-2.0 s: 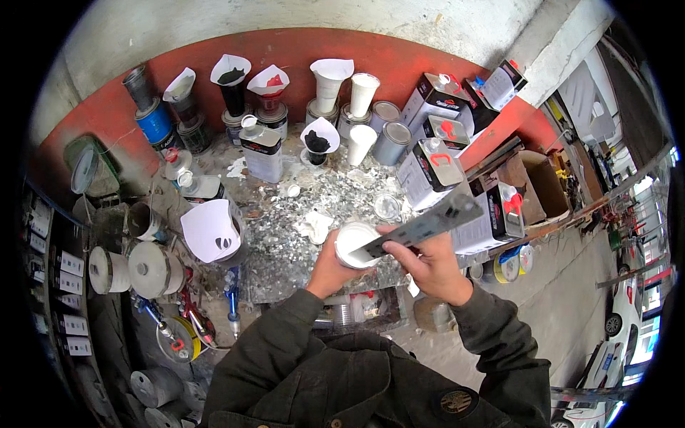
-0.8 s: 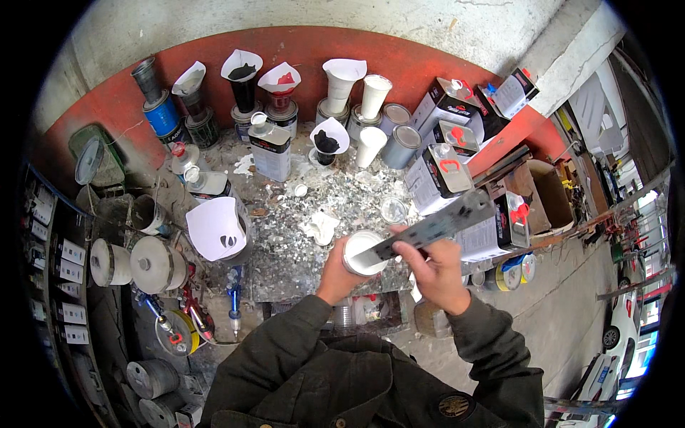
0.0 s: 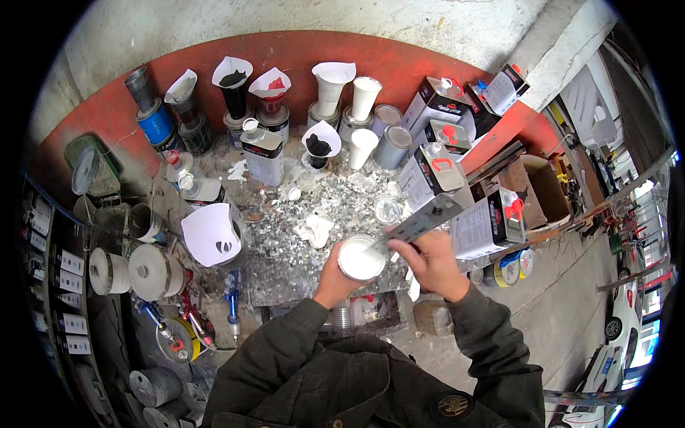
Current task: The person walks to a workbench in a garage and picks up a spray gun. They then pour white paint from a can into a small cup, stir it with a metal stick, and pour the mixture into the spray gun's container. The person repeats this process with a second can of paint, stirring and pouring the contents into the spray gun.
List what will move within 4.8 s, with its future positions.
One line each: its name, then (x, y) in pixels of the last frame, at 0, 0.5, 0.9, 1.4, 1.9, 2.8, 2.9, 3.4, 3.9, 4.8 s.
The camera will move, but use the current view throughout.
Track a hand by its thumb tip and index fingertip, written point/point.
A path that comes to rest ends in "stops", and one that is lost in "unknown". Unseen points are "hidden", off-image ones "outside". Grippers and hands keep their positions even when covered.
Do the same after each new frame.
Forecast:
clear plastic cup of white paint: (362, 258) (371, 269) (367, 281) (336, 275) (344, 277) (333, 261) (330, 262) (353, 255) (374, 257) (379, 257)
slotted metal stirring stick: (415, 224) (416, 222) (330, 223) (287, 226) (296, 221) (294, 207) (290, 207) (320, 206) (360, 198) (378, 195)
large rectangular metal can with red handle: (488, 224) (488, 224) (488, 224) (488, 224) (488, 224) (487, 221) (489, 221) (479, 239) (452, 253) (447, 245)
small red cap: (517, 205) (517, 205) (517, 205) (517, 205) (509, 190) (449, 177) stops
left hand: (375, 278)/(356, 242) (382, 291)/(371, 252) (381, 301)/(376, 268) (360, 296)/(350, 266) (367, 295)/(351, 269) (355, 284)/(341, 257) (353, 283)/(337, 258) (370, 275)/(358, 252) (384, 275)/(363, 242) (391, 274)/(367, 240)
right hand: (395, 248)/(392, 235) (402, 245)/(422, 249) (456, 247)/(477, 230) (504, 234)/(528, 232) (499, 194)/(502, 188) (474, 232)/(510, 243) (477, 230)/(511, 239) (481, 258)/(518, 227) (470, 283)/(492, 222) (471, 274)/(475, 209)

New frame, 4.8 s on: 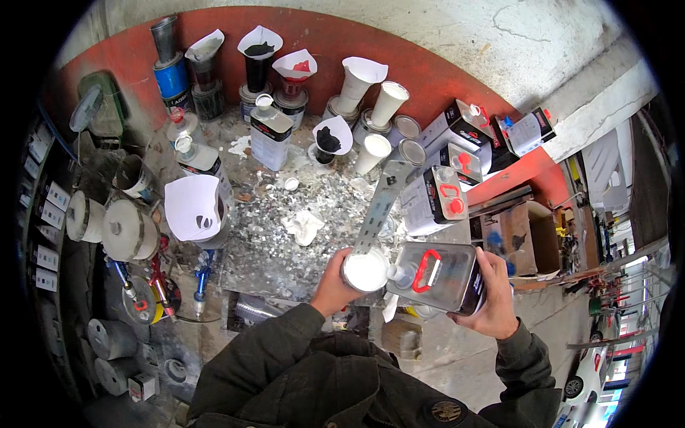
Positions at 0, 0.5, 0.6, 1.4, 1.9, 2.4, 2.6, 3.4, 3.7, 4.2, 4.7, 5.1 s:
clear plastic cup of white paint: (365, 271) (368, 271) (366, 270) (371, 273) (321, 262) (289, 228) (283, 229) (356, 287) (351, 286) (343, 262) (349, 267) (349, 263)
slotted metal stirring stick: (380, 208) (387, 208) (384, 208) (388, 213) (302, 198) (270, 160) (273, 153) (399, 225) (425, 241) (413, 264) (415, 239) (435, 260)
large rectangular metal can with red handle: (439, 278) (439, 280) (437, 278) (445, 286) (480, 272) (492, 256) (487, 261) (497, 266) stops
left hand: (372, 292)/(357, 251) (371, 291)/(357, 251) (370, 291)/(356, 250) (376, 295)/(364, 255) (331, 285)/(323, 255) (293, 255)/(296, 244) (282, 251)/(293, 245) (352, 316)/(359, 279) (347, 315)/(356, 268) (347, 291)/(341, 244) (354, 294)/(346, 249) (352, 289)/(338, 245)
right hand: (456, 314)/(478, 249) (457, 315)/(476, 249) (457, 314)/(476, 249) (458, 324)/(489, 259) (471, 278)/(515, 274) (472, 258)/(505, 277) (465, 264)/(498, 284) (379, 263)/(405, 246) (402, 272)/(402, 258) (381, 281)/(397, 284) (392, 260)/(399, 260) (416, 262)/(417, 245)

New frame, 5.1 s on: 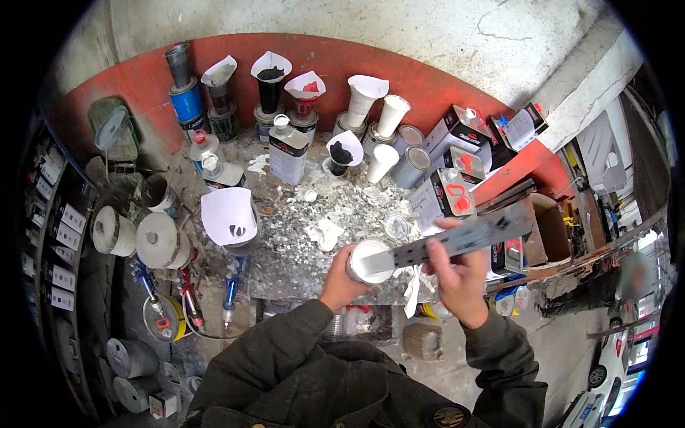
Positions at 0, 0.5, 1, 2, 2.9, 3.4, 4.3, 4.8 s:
clear plastic cup of white paint: (370, 262) (378, 266) (378, 268) (368, 264) (372, 267) (371, 277) (404, 248) (385, 257)
slotted metal stirring stick: (447, 242) (430, 226) (450, 232) (444, 226) (444, 229) (419, 218) (465, 215) (433, 221)
left hand: (375, 286)/(359, 247) (381, 290)/(370, 249) (376, 293)/(371, 251) (373, 287)/(359, 247) (377, 291)/(369, 250) (369, 303)/(376, 257) (386, 269)/(365, 227) (346, 248)/(322, 216)
right hand: (432, 245)/(431, 231) (410, 238)/(410, 221) (427, 246)/(419, 235) (428, 238)/(423, 232) (419, 247)/(414, 238) (402, 247)/(412, 247) (454, 226)/(453, 218) unknown

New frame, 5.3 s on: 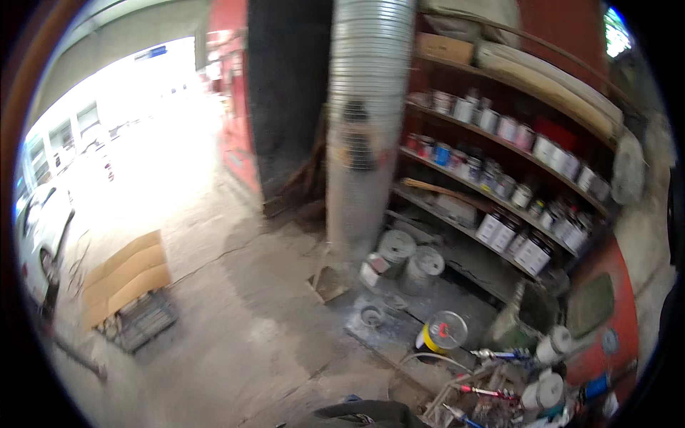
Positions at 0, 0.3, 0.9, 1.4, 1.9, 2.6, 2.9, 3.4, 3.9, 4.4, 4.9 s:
clear plastic cup of white paint: outside outside outside outside outside outside outside outside outside (570, 413) (572, 407)
left hand: outside outside outside outside outside outside outside outside outside (551, 420)/(576, 414) (555, 416)/(580, 406)

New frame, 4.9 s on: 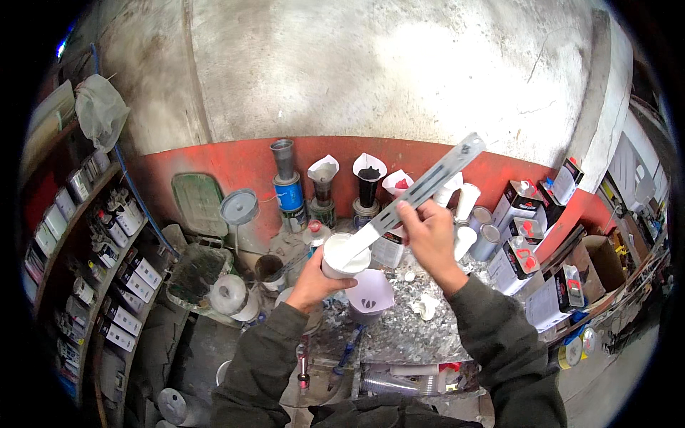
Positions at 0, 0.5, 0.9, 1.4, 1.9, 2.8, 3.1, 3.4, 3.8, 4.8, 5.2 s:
clear plastic cup of white paint: (346, 257) (336, 254) (329, 253) (340, 263) (342, 267) (348, 263) (349, 263) (343, 261) (338, 260) (338, 261) (345, 257)
slotted metal stirring stick: (412, 199) (454, 213) (452, 233) (456, 243) (458, 244) (425, 210) (428, 232) (457, 237) (455, 262) (469, 262) (452, 230)
left hand: (357, 285)/(345, 242) (348, 282)/(335, 243) (343, 281)/(332, 245) (340, 286)/(337, 249) (335, 288)/(334, 250) (350, 288)/(347, 245) (351, 288)/(348, 247) (345, 287)/(341, 245) (343, 286)/(338, 245) (341, 286)/(336, 246) (347, 283)/(344, 242)
right hand: (400, 205)/(395, 202) (468, 203)/(460, 196) (443, 237)/(440, 227) (438, 251)/(436, 240) (439, 253)/(437, 239) (391, 236)/(387, 222) (417, 233)/(414, 220) (480, 226)/(476, 210) (447, 266)/(445, 246) (475, 259)/(475, 242) (466, 223)/(463, 204)

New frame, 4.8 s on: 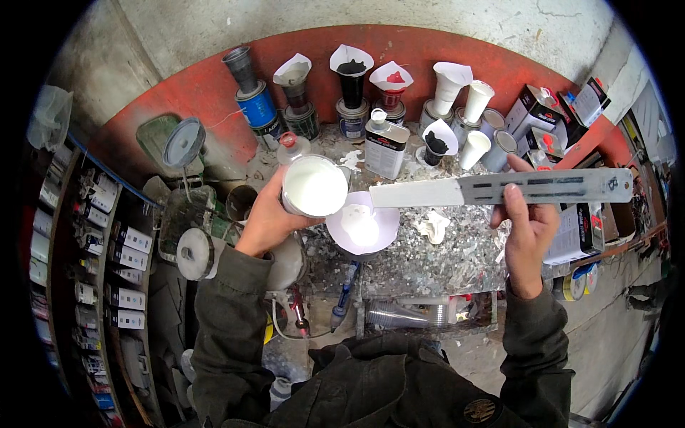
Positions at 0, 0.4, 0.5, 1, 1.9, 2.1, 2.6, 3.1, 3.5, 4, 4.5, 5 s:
clear plastic cup of white paint: (314, 187) (321, 182) (323, 175) (311, 213) hidden hidden (433, 218) (490, 259) (500, 267) stops
slotted metal stirring stick: (501, 189) (486, 143) (457, 111) (324, 82) (420, 66) (397, 61) (448, 145) (514, 191) (534, 205) (536, 209) stops
large rectangular metal can with red handle: (576, 232) (576, 232) (576, 232) (576, 232) (587, 229) (587, 239) (590, 278) (573, 287) (571, 283) stops
left hand: (322, 221)/(309, 167) (327, 217)/(318, 160) (332, 216)/(320, 156) (347, 256)/(325, 209) (434, 259)/(416, 225) (397, 247)/(407, 223) (439, 249)/(446, 230) (497, 283)/(486, 243) (502, 289)/(490, 251) (499, 289)/(490, 253) stops
right hand: (511, 187)/(508, 160) (513, 134)/(502, 102) (455, 113)/(439, 83) (478, 198)/(491, 169) (563, 236)/(587, 246) (564, 245)/(587, 252) (561, 288)/(598, 271) (565, 324)/(603, 272) (572, 321)/(602, 263) (575, 320)/(601, 258) stops

